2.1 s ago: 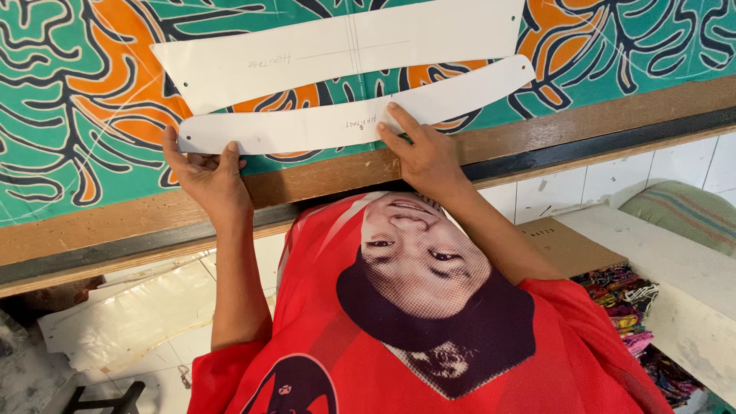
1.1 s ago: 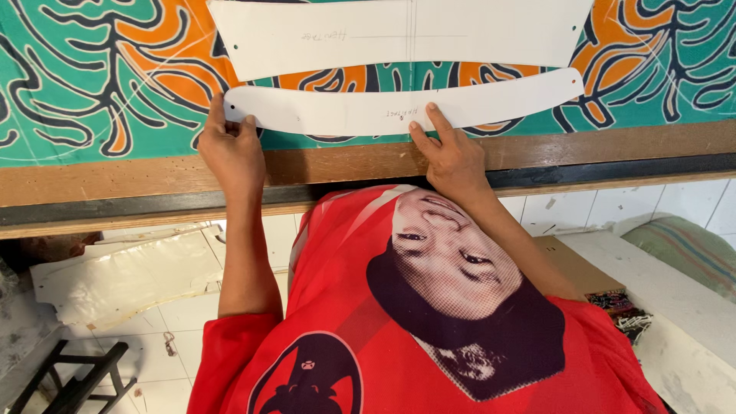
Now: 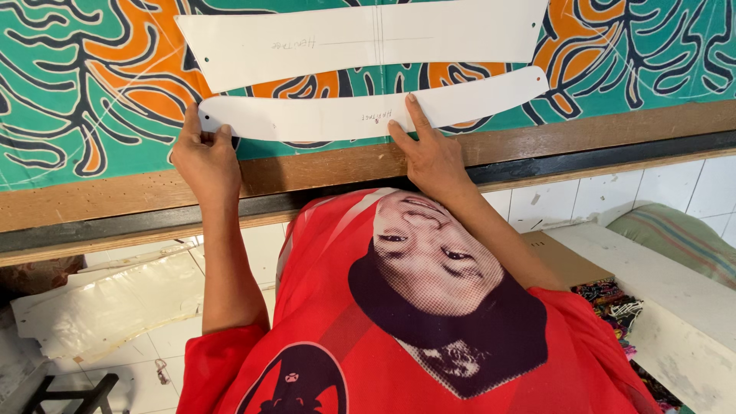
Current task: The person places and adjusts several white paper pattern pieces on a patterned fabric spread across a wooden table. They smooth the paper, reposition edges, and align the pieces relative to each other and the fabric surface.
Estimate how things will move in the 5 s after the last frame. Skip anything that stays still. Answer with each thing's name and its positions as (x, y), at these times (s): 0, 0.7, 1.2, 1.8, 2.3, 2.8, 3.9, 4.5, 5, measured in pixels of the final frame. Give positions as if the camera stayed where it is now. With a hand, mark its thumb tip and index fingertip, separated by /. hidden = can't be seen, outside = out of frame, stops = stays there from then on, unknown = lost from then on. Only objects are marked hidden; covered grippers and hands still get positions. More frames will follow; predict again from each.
left hand: (224, 131)/(191, 105) (232, 128)/(201, 100) (338, 147)/(348, 118) (380, 144)/(397, 111) (381, 156)/(393, 123) (383, 133)/(384, 120) (366, 139)/(372, 128) (354, 142)/(356, 121) (370, 145)/(354, 121)
right hand: (413, 149)/(393, 124) (418, 152)/(398, 125) (417, 154)/(400, 129) (453, 133)/(452, 120) (504, 139)/(493, 119) (490, 138)/(479, 117) (421, 138)/(402, 125) (422, 142)/(389, 126) (412, 142)/(391, 125)

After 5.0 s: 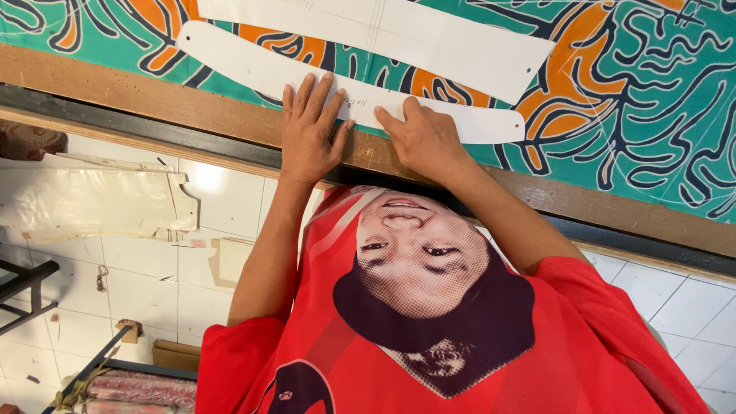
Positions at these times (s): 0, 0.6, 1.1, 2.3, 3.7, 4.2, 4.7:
narrow curved white paper pattern piece: (351, 100) (352, 102) (354, 102) (329, 109) stops
white tailor's chalk: hidden hidden hidden hidden (201, 58) (200, 61) (140, 30)
left hand: (350, 122)/(343, 92) (352, 123)/(343, 94) (354, 123)/(344, 93) (290, 104)/(251, 77) (297, 106)/(260, 68) (297, 99)/(258, 61) (278, 106)/(249, 82)
right hand: (392, 134)/(377, 110) (393, 136)/(379, 111) (395, 138)/(376, 109) (381, 145)/(360, 121) (202, 63)/(196, 47) (211, 67)/(200, 57) (146, 35)/(137, 23)

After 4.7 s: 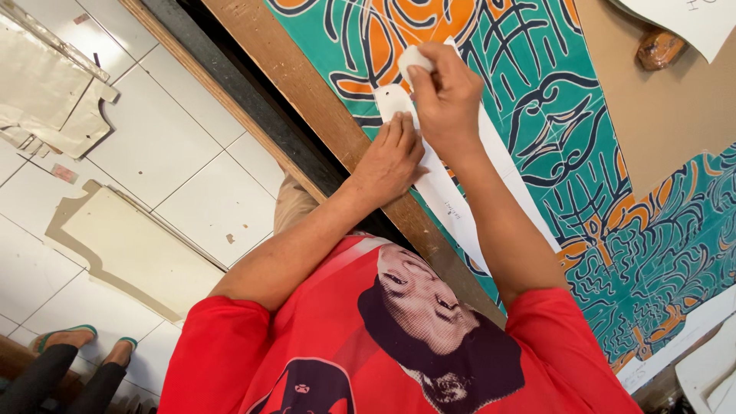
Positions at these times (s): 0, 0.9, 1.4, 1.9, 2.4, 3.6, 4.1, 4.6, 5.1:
white tailor's chalk: (413, 62) (386, 112) hidden hidden hidden (451, 201) (449, 199) (448, 197) (469, 208)
left hand: (420, 168)/(414, 137) (386, 95)/(411, 90) (384, 97)/(412, 97) (397, 129)/(423, 112) (393, 123)/(407, 103) (409, 173)/(431, 159) (409, 167)/(438, 162) (427, 187)/(447, 177) (424, 181)/(450, 185)
right hand: (414, 70)/(417, 57) (389, 120)/(390, 110) (409, 153)/(405, 143) (418, 160)/(416, 151) (432, 191)/(428, 178) (454, 205)/(457, 198) (450, 209)/(449, 200) (453, 210)/(451, 201) (470, 221)/(468, 210)

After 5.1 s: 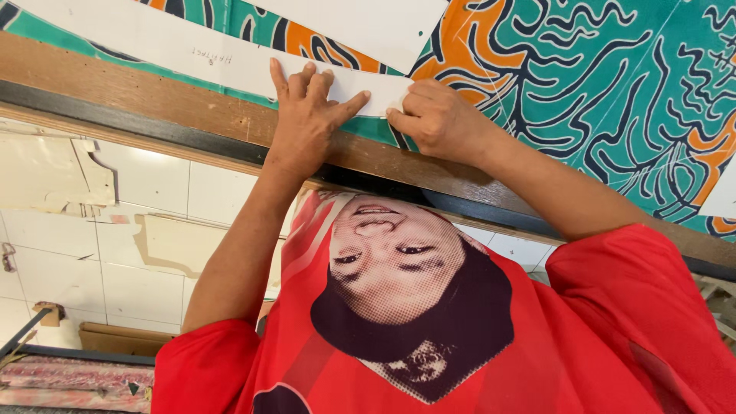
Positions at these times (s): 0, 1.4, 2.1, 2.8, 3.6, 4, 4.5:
white tailor's chalk: (391, 109) (421, 116) (339, 53) outside (267, 19) (320, 34) (290, 29)
left hand: (335, 106)/(367, 93) (237, 51)/(218, 10) (258, 66)/(213, 24) (253, 69)/(209, 25) (265, 71)/(215, 27) (298, 86)/(290, 60) (322, 98)/(323, 73)
right hand: (404, 124)/(389, 113) (426, 120)/(430, 117) (344, 59)/(351, 60) outside (329, 73)/(307, 59) (334, 44)/(321, 24) (303, 42)/(293, 25)

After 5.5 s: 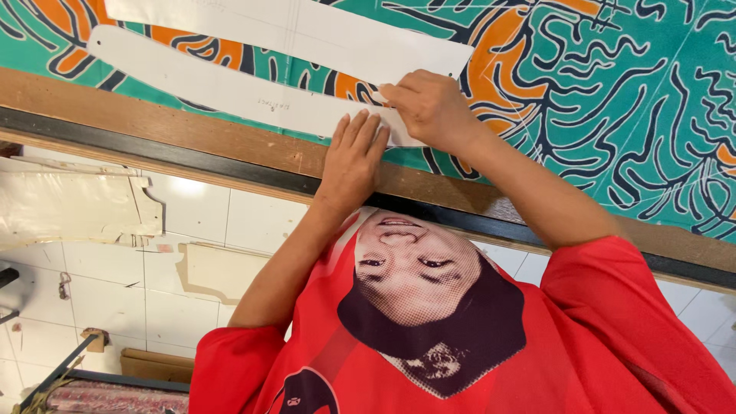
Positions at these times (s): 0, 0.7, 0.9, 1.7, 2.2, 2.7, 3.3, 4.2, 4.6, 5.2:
narrow curved white paper pattern piece: (273, 103) (273, 103) (273, 103) (273, 103) (273, 103) (273, 103) (273, 103) (273, 103) (273, 103) (383, 118)
white tailor's chalk: (379, 97) (424, 115) (494, 125) (467, 156) (459, 213) (475, 174) (258, 83) (242, 148) (428, 151) hidden
left hand: (375, 150)/(384, 127) (381, 153)/(403, 131) (381, 158)/(403, 134) (419, 163)/(447, 142) (409, 158)/(438, 135) (368, 149)/(380, 120) (214, 36)/(217, 25) (231, 41)/(225, 17) (221, 82)/(222, 58) (288, 124)/(281, 96)
right hand: (395, 103)/(382, 89) (442, 131)/(427, 115) (509, 136)/(502, 121) (469, 163)/(473, 148) (467, 211)/(457, 202) (474, 181)/(476, 164) (254, 95)/(258, 74) (240, 147)/(241, 142) (436, 140)/(440, 140) (537, 140)/(555, 138)

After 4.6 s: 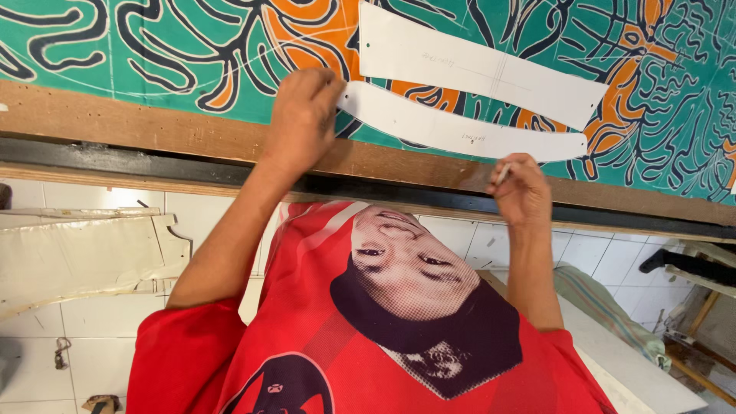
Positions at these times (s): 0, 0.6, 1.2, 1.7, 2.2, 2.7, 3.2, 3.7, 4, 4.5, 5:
narrow curved white paper pattern piece: (471, 138) (467, 146) (468, 147) (471, 150) (466, 165) stops
white tailor's chalk: (503, 174) hidden hidden hidden (378, 89) (338, 116) (374, 91) (357, 94) (385, 103) (530, 228) hidden
left hand: (333, 110)/(342, 88) (378, 148)/(379, 124) (379, 148)/(377, 123) (386, 145)/(383, 123) (390, 145)/(382, 124) (387, 146)/(385, 126) (389, 145)/(383, 121) (384, 149)/(379, 125) (390, 147)/(385, 123) (450, 169)/(459, 147) (519, 184)/(536, 157)
right hand: (512, 165)/(514, 165) (564, 162)/(578, 160) (565, 166)/(578, 166) (595, 150)/(594, 160) (383, 90)/(379, 84) (349, 110)/(338, 106) (385, 98)/(381, 91) (368, 99)/(357, 86) (404, 117)/(389, 104) (533, 225)/(528, 217) (553, 239)/(554, 240)

